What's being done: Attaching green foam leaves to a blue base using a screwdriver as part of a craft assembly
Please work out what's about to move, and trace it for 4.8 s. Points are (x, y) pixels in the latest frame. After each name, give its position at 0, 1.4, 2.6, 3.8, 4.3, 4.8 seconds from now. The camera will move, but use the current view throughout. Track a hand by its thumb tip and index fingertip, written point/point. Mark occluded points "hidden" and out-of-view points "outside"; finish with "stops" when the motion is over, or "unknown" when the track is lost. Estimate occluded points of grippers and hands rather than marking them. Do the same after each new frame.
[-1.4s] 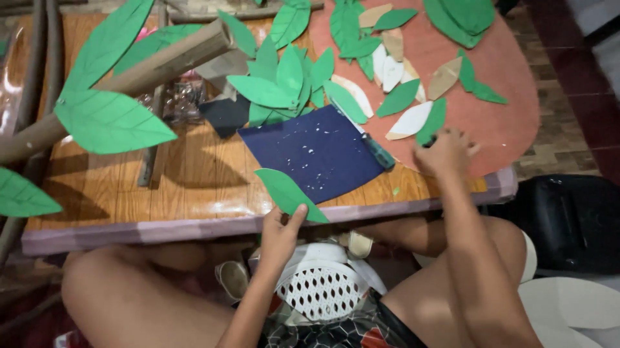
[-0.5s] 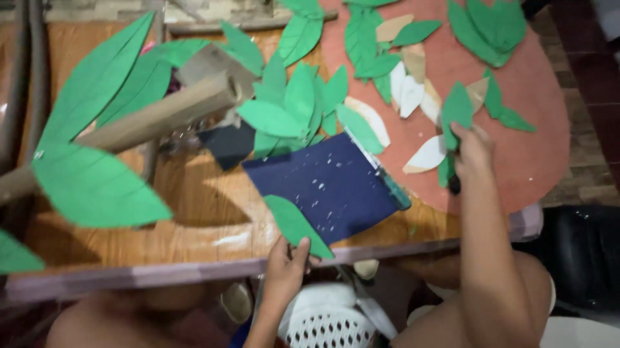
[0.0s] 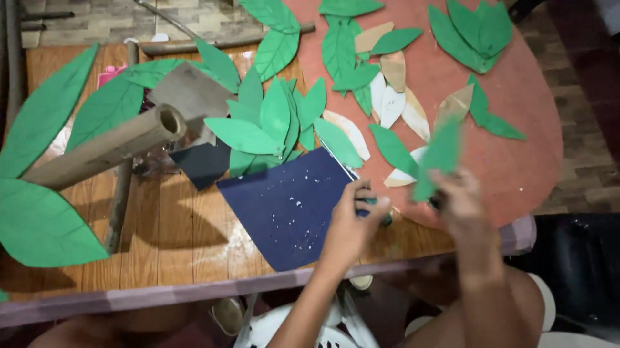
green foam leaf: (439, 158) (299, 180) (294, 180) (304, 178) (386, 152) (297, 223)
green foam leaf: (338, 142) hidden hidden (374, 117) (400, 180) (352, 204)
green foam leaf: (312, 104) (309, 99) hidden (378, 92) stops
left hand: (391, 202)/(368, 183) (303, 206)/(305, 209) (300, 207)/(301, 209) (306, 204)/(308, 204) (384, 168)/(388, 170) (283, 234)/(284, 224)
right hand: (425, 166)/(442, 175) (314, 140)/(312, 99) (321, 82)/(309, 79) (388, 126)/(392, 119) (407, 185)/(412, 185) (357, 216)/(359, 206)

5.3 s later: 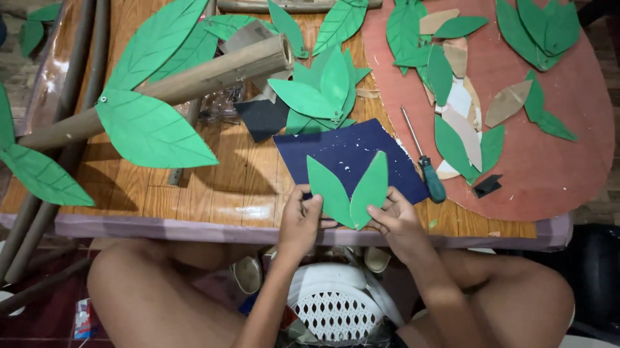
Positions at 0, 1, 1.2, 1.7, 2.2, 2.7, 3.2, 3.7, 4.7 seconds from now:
green foam leaf: (328, 190) (351, 212) (354, 211) (387, 173) (397, 165) (399, 171) (382, 187) (355, 185) (332, 184)
green foam leaf: (370, 189) (362, 217) (363, 218) (435, 203) (452, 199) (448, 209) (470, 210) (472, 189) (474, 149)
green foam leaf: (439, 74) (439, 74) (439, 74) (439, 74) (439, 74) (439, 74) (439, 74) (436, 69) (365, 177)
left hand: (316, 199)/(318, 193) (342, 206)/(349, 198) (344, 210)/(352, 200) (375, 175)/(379, 165) (387, 165)/(390, 154) (387, 171)/(389, 159) (370, 188)/(375, 176) (344, 188)/(347, 178) (320, 192)/(319, 175)
right hand: (366, 207)/(373, 196) (361, 204)/(370, 200) (361, 202)/(370, 199) (448, 175)/(457, 177) (458, 168)/(464, 169) (457, 178)/(459, 179) (453, 182)/(453, 176) (432, 92)/(455, 86) (364, 206)/(367, 201)

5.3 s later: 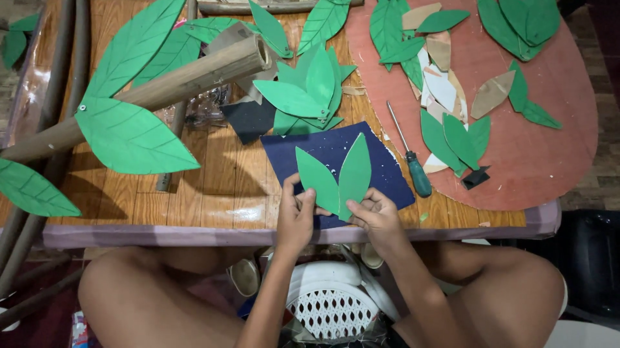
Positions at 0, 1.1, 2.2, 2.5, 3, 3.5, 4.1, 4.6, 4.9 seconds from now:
green foam leaf: (355, 175) (360, 172) (350, 170) (351, 168) (349, 167) stops
left hand: (308, 191)/(305, 173) (340, 210)/(316, 184) (342, 205)/(317, 183) (331, 199)/(318, 180) (340, 209)/(336, 191) (342, 209)/(341, 190) (208, 98)/(213, 101) (202, 98)/(206, 96) (205, 126)/(208, 122)
right hand: (351, 204)/(358, 203) (353, 199)/(361, 200) (346, 196)/(371, 185) (346, 197)/(368, 192) (341, 197)/(361, 201) (348, 205)/(351, 190) (345, 202)/(341, 183) stops

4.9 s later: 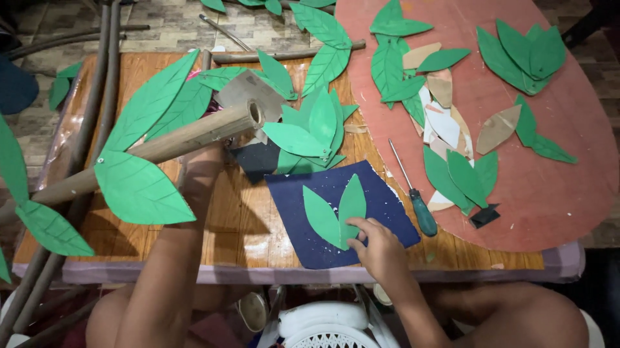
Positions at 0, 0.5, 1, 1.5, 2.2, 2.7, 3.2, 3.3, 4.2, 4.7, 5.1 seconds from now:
small metal screw: hidden hidden hidden hidden hidden (322, 239) (340, 243) (341, 242) hidden hidden (344, 242)
left hand: (215, 168)/(219, 164) (219, 181)/(221, 175) (227, 176)/(229, 168) (224, 143)/(225, 135) (243, 168)/(239, 164) (329, 250)/(324, 233) (338, 256)/(340, 239) (338, 255)/(339, 239) (343, 243)/(350, 233) (346, 247)/(354, 243) (345, 249)/(346, 237)

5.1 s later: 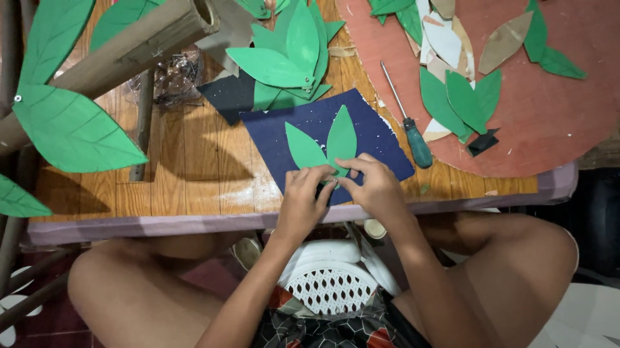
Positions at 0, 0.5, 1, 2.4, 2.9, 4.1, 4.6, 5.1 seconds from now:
green-handled screwdriver: (407, 122) (407, 122) (407, 122) (410, 126) (418, 186) (372, 182) (355, 183) (342, 184)
small metal screw: (334, 178) (335, 179) (334, 182) hidden hidden (336, 184) (334, 186) (322, 189)
left hand: (335, 185)/(336, 173) (336, 187)/(335, 171) (337, 187)/(330, 166) (335, 184)/(340, 183) (333, 184)/(335, 187) (332, 183)/(323, 194) (331, 188)/(340, 170) (334, 188)/(339, 172)
right hand: (339, 181)/(339, 164) (343, 177)/(338, 165) (346, 175)/(337, 164) (418, 139)/(430, 119) (438, 199)/(426, 185) (410, 198)/(384, 179) (385, 189)/(377, 196) (428, 207)/(380, 197)

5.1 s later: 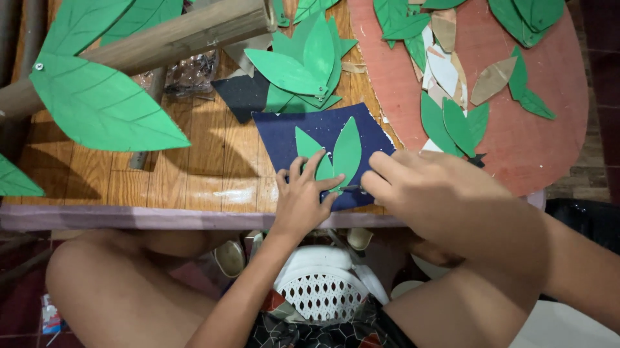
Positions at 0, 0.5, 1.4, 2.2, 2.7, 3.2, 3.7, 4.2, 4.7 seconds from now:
green-handled screwdriver: (361, 188) (359, 185) (351, 192) (343, 188) (354, 184) (359, 185) (357, 189) (361, 190) (351, 189)
right hand: (438, 215)/(398, 202) (369, 195)/(390, 191) (392, 201)/(387, 203) (378, 193)/(372, 197) (382, 233)/(380, 193) (381, 233)/(389, 191) (365, 194)/(387, 189) (378, 225)/(392, 198) (405, 201)/(373, 193)

